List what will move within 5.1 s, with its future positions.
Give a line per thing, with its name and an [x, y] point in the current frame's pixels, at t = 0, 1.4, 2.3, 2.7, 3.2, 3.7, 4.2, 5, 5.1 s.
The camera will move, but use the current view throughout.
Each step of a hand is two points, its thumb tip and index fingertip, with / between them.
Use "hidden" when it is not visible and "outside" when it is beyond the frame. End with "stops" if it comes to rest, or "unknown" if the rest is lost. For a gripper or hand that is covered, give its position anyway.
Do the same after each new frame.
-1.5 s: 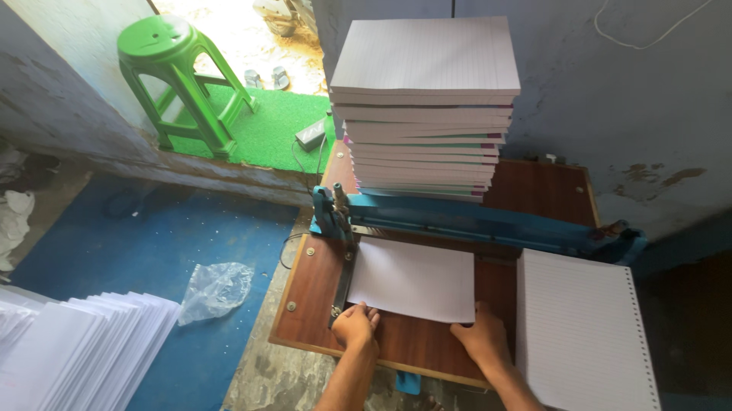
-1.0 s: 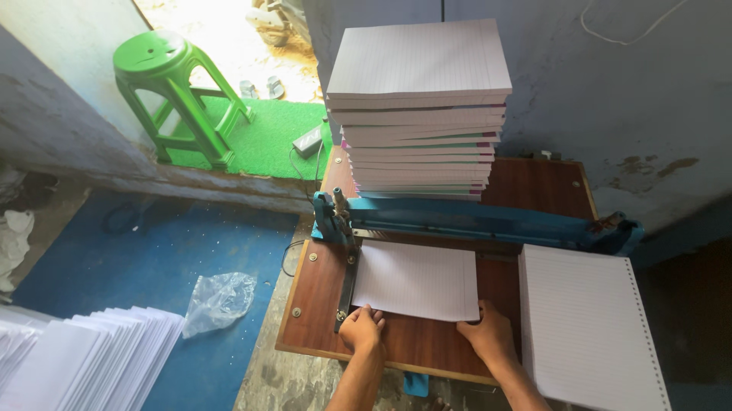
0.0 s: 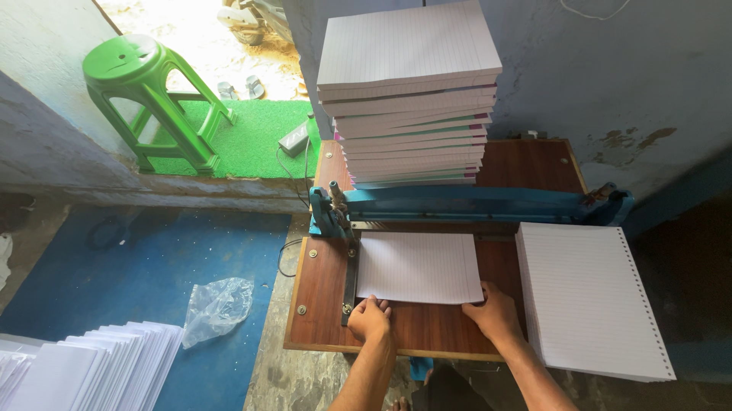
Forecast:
bundle of white lined sheets: [419, 267] [424, 273] [476, 231] [482, 224] [553, 270] [594, 286] [597, 291] [603, 293] [604, 294]
left hand: [371, 296]/[374, 298] [386, 313]/[375, 310] [427, 268]/[433, 245] [448, 226]/[451, 220] [511, 255]/[512, 254] [556, 270]/[549, 270] [564, 270]/[549, 269] [594, 294]/[532, 273] [601, 296]/[530, 274]
right hand: [464, 304]/[476, 284] [479, 307]/[476, 306] [526, 236]/[498, 241] [531, 244]/[518, 240] [602, 281]/[598, 279] [635, 299]/[640, 295] [641, 306]/[647, 297] [651, 277]/[635, 298] [647, 276]/[631, 299]

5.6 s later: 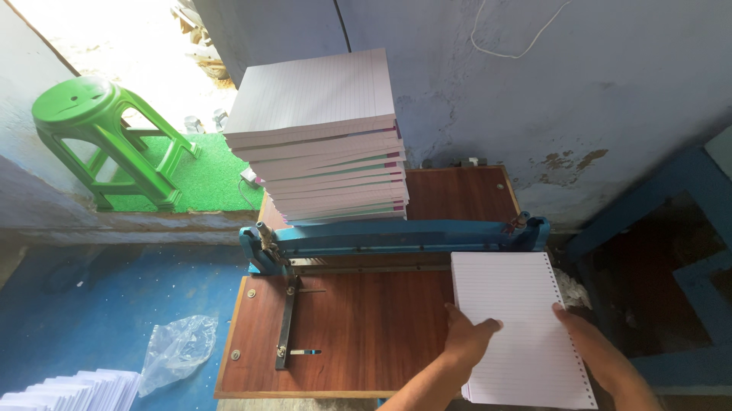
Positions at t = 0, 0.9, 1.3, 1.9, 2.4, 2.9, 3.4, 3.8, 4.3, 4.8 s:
bundle of white lined sheets: [518, 326] [497, 325] stops
bundle of white lined sheets: [312, 91] [312, 91] [312, 91] [304, 90] [306, 90] [303, 85] [309, 84] [304, 80] [310, 74] [332, 184]
left hand: [499, 324]/[445, 306] [319, 167]/[321, 154] [283, 132]/[287, 114] [297, 133]/[293, 120] [309, 125]/[302, 113] [319, 103]/[320, 103] [276, 102]/[282, 99] [224, 103]/[216, 96] [179, 52]/[177, 41] [218, 168]/[215, 153]
right hand: [557, 304]/[558, 324] [404, 159]/[414, 145] [349, 131]/[349, 111] [348, 123]/[352, 113] [347, 114]/[350, 112] [344, 99]/[344, 87] [361, 83]/[361, 75] [358, 73]/[366, 68] [391, 32]/[402, 32] [402, 161]/[412, 155]

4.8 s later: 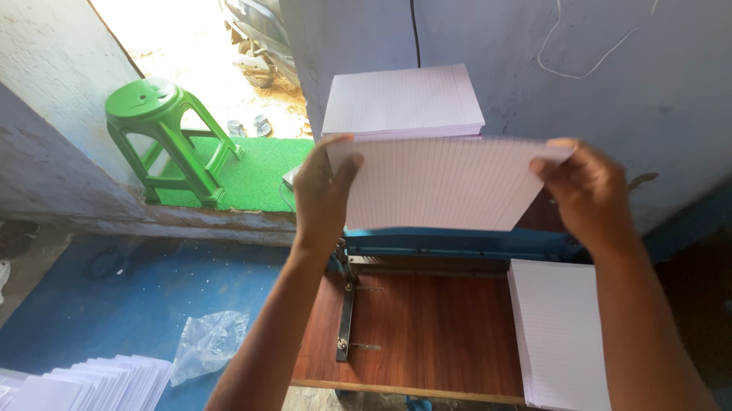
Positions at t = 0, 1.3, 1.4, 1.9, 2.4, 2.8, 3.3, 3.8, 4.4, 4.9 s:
bundle of white lined sheets: [440, 182] [428, 296] [429, 299] [429, 294] [429, 297] [429, 300] [426, 293] [419, 306] [412, 304] [412, 305]
left hand: [358, 158]/[353, 145] [368, 292]/[373, 288] [368, 291]/[373, 287] [368, 293]/[371, 287] [367, 293]/[368, 289] [362, 307]/[369, 294] [356, 315]/[370, 298] [357, 330]/[370, 315] [360, 331]/[345, 299] [373, 348]/[357, 343]
right hand: [534, 160]/[535, 156] [491, 289]/[484, 283] [492, 289]/[484, 283] [497, 289]/[491, 282] [518, 284]/[496, 292] [505, 300]/[497, 298] [500, 306]/[494, 304] [483, 328]/[479, 329] [472, 322]/[469, 323] [473, 323]/[469, 324]

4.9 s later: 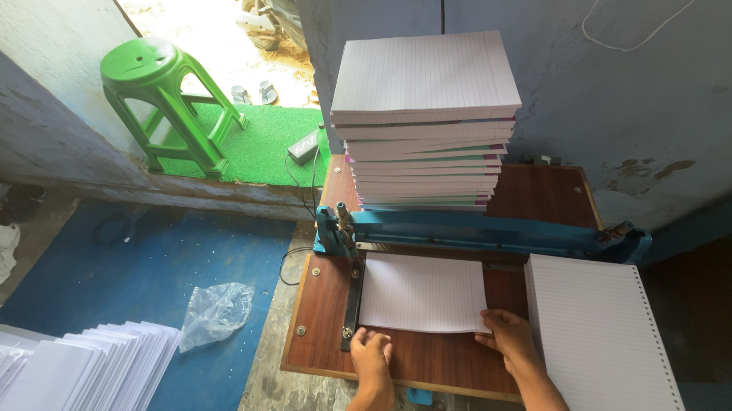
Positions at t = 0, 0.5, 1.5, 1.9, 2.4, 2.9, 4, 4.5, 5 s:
left hand: [382, 337]/[364, 330] [402, 336]/[404, 338] [395, 325]/[403, 332] [395, 322]/[404, 333] [392, 321]/[401, 330] stops
right hand: [487, 315]/[482, 315] [486, 315]/[492, 310] [478, 315]/[484, 310] [463, 344]/[477, 309] [464, 340]/[483, 305] [459, 334]/[463, 319] [455, 332]/[474, 299] [454, 333]/[477, 300] [470, 312]/[472, 312]

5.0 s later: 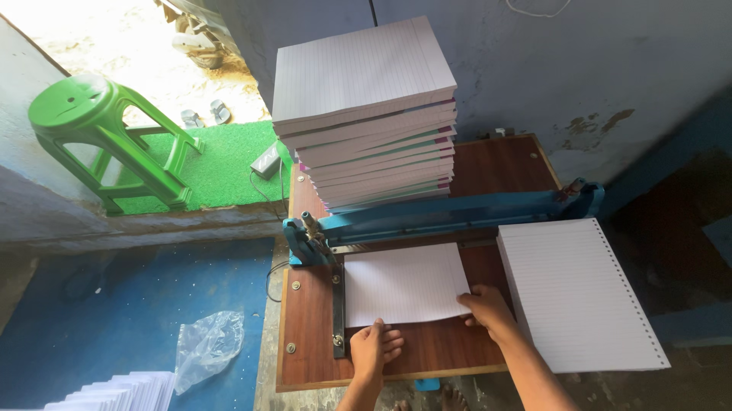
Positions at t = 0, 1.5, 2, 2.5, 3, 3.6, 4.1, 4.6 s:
bundle of white lined sheets: [405, 284] [451, 251] [508, 274] [572, 291] [588, 291] [588, 289] [590, 293] [594, 292]
left hand: [378, 319]/[391, 327] [417, 254]/[421, 245] [468, 263]/[468, 259] [530, 280]/[524, 275] [541, 286]/[530, 265] [559, 280]/[519, 267] [583, 289]/[517, 278] [553, 280]/[509, 275]
right hand: [459, 295]/[461, 295] [491, 264]/[483, 254] [556, 280]/[550, 271] [613, 288]/[613, 286] [626, 291]/[636, 273] [634, 262]/[629, 273] [623, 260]/[616, 275] [632, 249]/[631, 261]

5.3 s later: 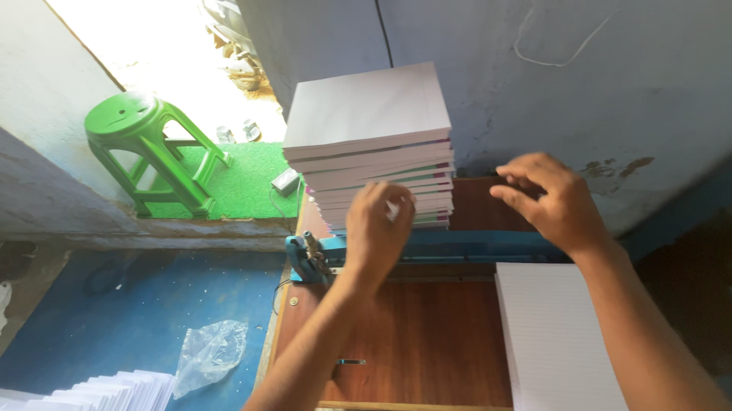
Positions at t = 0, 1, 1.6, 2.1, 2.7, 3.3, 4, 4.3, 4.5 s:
bundle of white lined sheets: [366, 105] [360, 105] [359, 105] [358, 106] [359, 96] [365, 98] [376, 78] [390, 107] [399, 151]
left hand: [408, 198]/[407, 196] [357, 145]/[361, 141] [358, 148]/[362, 141] [369, 147]/[361, 138] [374, 112]/[375, 112] [302, 134]/[305, 130] [275, 70]/[269, 59] [271, 79]/[264, 72] [286, 136]/[284, 114]
right hand: [494, 194]/[501, 175] [445, 129]/[440, 122] [440, 128]/[443, 126] [436, 112]/[440, 111] [432, 107]/[435, 85] [432, 85]/[431, 80] [473, 26]/[475, 7] [506, 42]/[508, 39] [511, 110]/[510, 106]

